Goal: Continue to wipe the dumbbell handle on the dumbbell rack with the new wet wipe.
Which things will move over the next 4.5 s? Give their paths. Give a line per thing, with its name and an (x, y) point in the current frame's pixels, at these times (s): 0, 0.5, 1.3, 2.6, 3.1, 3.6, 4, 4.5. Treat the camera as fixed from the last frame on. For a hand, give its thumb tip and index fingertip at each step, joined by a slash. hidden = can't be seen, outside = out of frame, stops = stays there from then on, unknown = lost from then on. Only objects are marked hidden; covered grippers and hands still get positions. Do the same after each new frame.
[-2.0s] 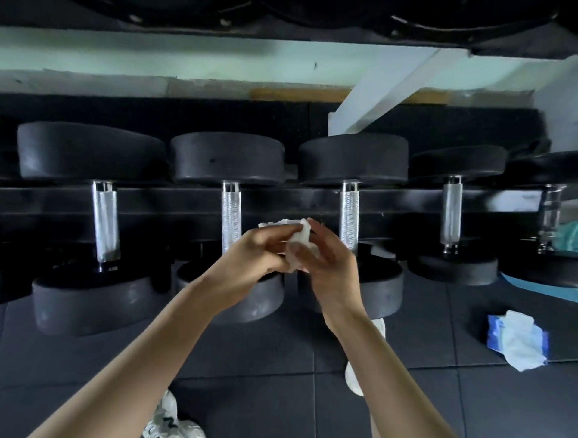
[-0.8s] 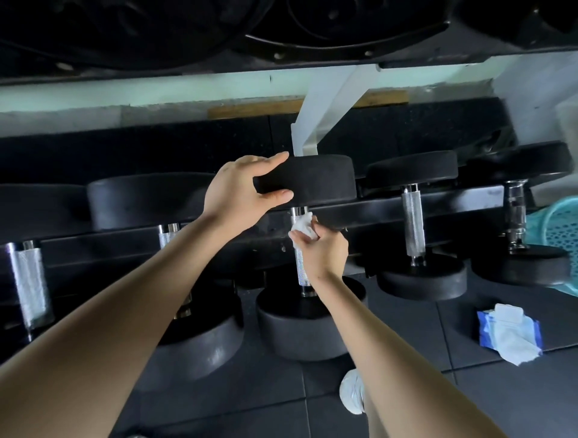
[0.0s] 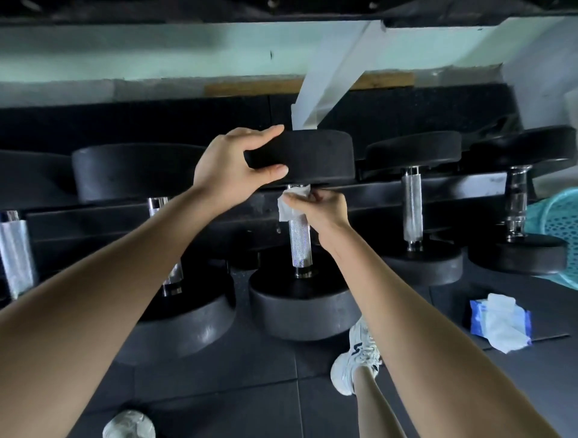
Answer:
white wet wipe: (292, 202) (306, 259) (304, 248) (294, 246) (315, 254) (295, 242) (290, 242) (296, 235)
left hand: (284, 165)/(279, 122) (284, 166)/(278, 124) (284, 163)/(278, 121) (285, 166)/(280, 123) (256, 186)/(261, 167) (301, 244)/(304, 249) (291, 227)/(287, 235) (296, 231)/(293, 229)
right hand: (281, 196)/(290, 198) (297, 273)/(316, 264) (309, 240)/(308, 244) (290, 264)/(304, 260) (326, 261)/(337, 245) (311, 259)/(292, 250) (336, 241)/(325, 230) (338, 248)/(328, 237)

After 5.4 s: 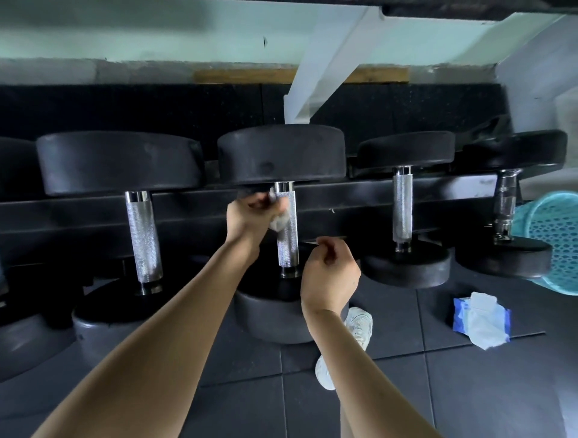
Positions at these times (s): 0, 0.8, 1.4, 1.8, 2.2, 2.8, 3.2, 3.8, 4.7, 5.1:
white wet wipe: (278, 213) (290, 254) (272, 264) (288, 260) (387, 262) (464, 234) (416, 192) (408, 214) (405, 187) (411, 213)
left hand: (286, 196)/(283, 204) (295, 254)/(289, 240) (287, 259)/(265, 266) (295, 258)/(286, 258) (393, 221)/(378, 235) (415, 232)/(411, 233) (413, 164)/(394, 149) (426, 140)/(399, 136) (432, 142)/(399, 139) (435, 139)/(400, 135)
right hand: (327, 251)/(315, 236) (324, 252)/(313, 242) (322, 250)/(313, 240) (331, 239)/(330, 228) (388, 259)/(387, 225) (482, 227)/(466, 216) (414, 180)/(419, 190) (400, 201)/(412, 212) (398, 187)/(401, 196) (396, 217)/(404, 216)

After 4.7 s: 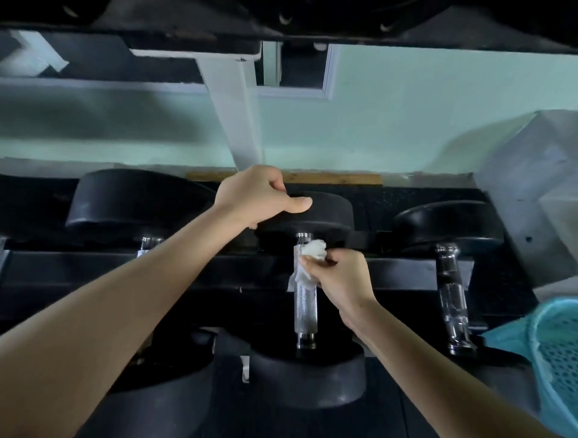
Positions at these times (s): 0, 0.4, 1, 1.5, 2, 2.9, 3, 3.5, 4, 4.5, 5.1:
white wet wipe: (310, 259) (313, 291) (338, 301) (320, 298) (317, 316) (314, 285) (313, 313) (302, 281) (303, 296) (308, 262) (309, 278)
left hand: (312, 201)/(282, 200) (312, 197)/(284, 196) (313, 199)/(284, 197) (312, 196)/(284, 195) (309, 193)/(283, 193) (311, 197)/(280, 196) (311, 195)/(280, 195) (283, 253)/(289, 260) (306, 271)/(298, 283) (315, 248)/(307, 259) (320, 272)/(309, 274)
right hand: (300, 258)/(309, 271) (293, 294)/(303, 294) (331, 306)/(339, 292) (321, 300)/(314, 289) (309, 315)/(320, 322) (297, 282)/(306, 295) (298, 316)/(324, 332) (291, 303)/(304, 271) (326, 287)/(312, 284) (352, 277)/(333, 284) (347, 277)/(336, 291)

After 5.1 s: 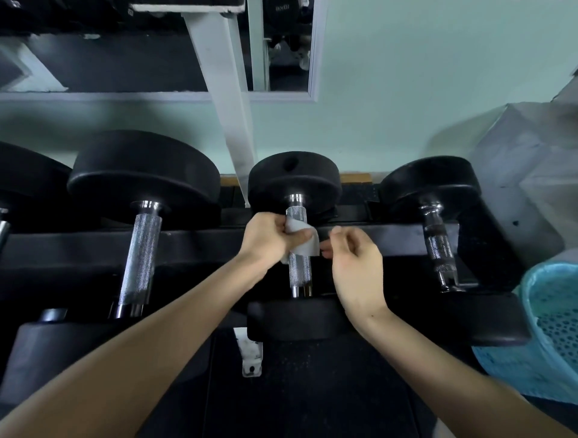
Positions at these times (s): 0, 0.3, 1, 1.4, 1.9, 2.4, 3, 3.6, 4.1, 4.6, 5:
white wet wipe: (302, 238) (300, 257) (300, 251) (298, 216) (299, 275) (324, 222) (484, 233) (444, 253) (444, 245) (450, 242) (443, 233)
left hand: (312, 231)/(302, 235) (313, 256)/(300, 253) (315, 248)/(294, 250) (311, 210)/(303, 216) (305, 280)/(296, 275) (339, 225)/(332, 215) (431, 206)/(425, 190) (456, 184)/(450, 150) (459, 182)/(454, 147) stops
right hand: (336, 226)/(327, 242) (332, 230)/(331, 225) (355, 235)/(351, 231) (349, 232)/(344, 230) (348, 232)/(342, 230) (372, 228)/(366, 225) (475, 222)/(491, 215) (445, 254)/(441, 250) (441, 249)/(437, 242) (441, 229)/(449, 232) (436, 215)/(447, 218)

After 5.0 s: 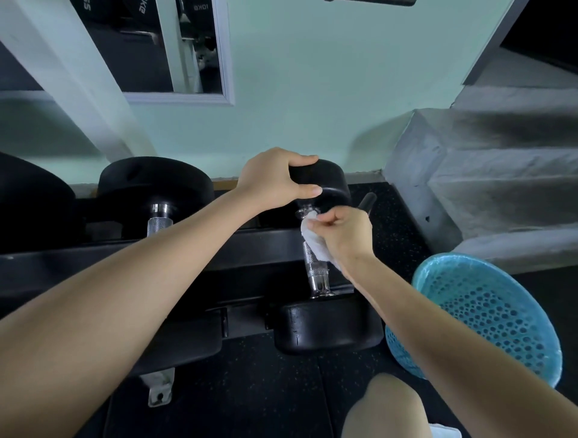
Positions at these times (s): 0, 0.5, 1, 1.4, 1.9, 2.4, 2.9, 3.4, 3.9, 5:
white wet wipe: (315, 237) (319, 256) (319, 258) (319, 266) (321, 268) (316, 231) (322, 277) (318, 246) (307, 249) (309, 249)
left hand: (322, 185)/(318, 152) (320, 188)/(316, 154) (320, 186)/(316, 153) (321, 186)/(318, 152) (321, 186)/(318, 152) (322, 186)/(318, 152) (320, 185)/(317, 151) (315, 230)/(317, 224) (301, 253)/(305, 225) (326, 249)/(316, 244)
right hand: (310, 219)/(316, 221) (311, 239)/(302, 226) (315, 264)/(305, 238) (316, 277)/(305, 262) (317, 270)/(306, 257) (311, 224)/(309, 225) (314, 282)/(318, 285) (303, 263)/(309, 228) (308, 248)/(323, 235) (337, 249)/(331, 249)

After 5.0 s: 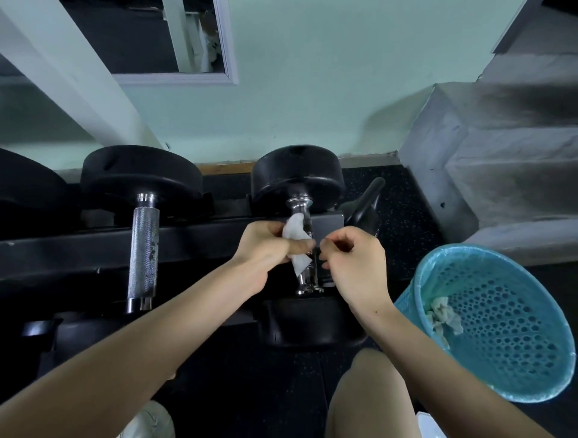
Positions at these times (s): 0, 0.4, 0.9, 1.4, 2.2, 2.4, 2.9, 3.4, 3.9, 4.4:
white wet wipe: (297, 241) (297, 242) (299, 241) (300, 241) (304, 215) (304, 229) (304, 242) (306, 251) (280, 244) (346, 237)
left hand: (315, 242)/(306, 236) (303, 228)/(295, 222) (313, 236)/(298, 230) (314, 251)/(311, 232) (307, 197)/(305, 213) (311, 223)/(305, 233) (311, 231)/(299, 242) (321, 228)/(305, 240) (291, 244)/(258, 252) (306, 208)/(288, 201)
right hand: (325, 241)/(319, 241) (325, 240)/(318, 243) (325, 240)/(318, 242) (300, 226)/(306, 234) (325, 216)/(327, 228) (349, 223)/(340, 230) (342, 227)/(333, 235) (338, 229)/(330, 235) (316, 232)/(320, 208) (350, 242)/(337, 241)

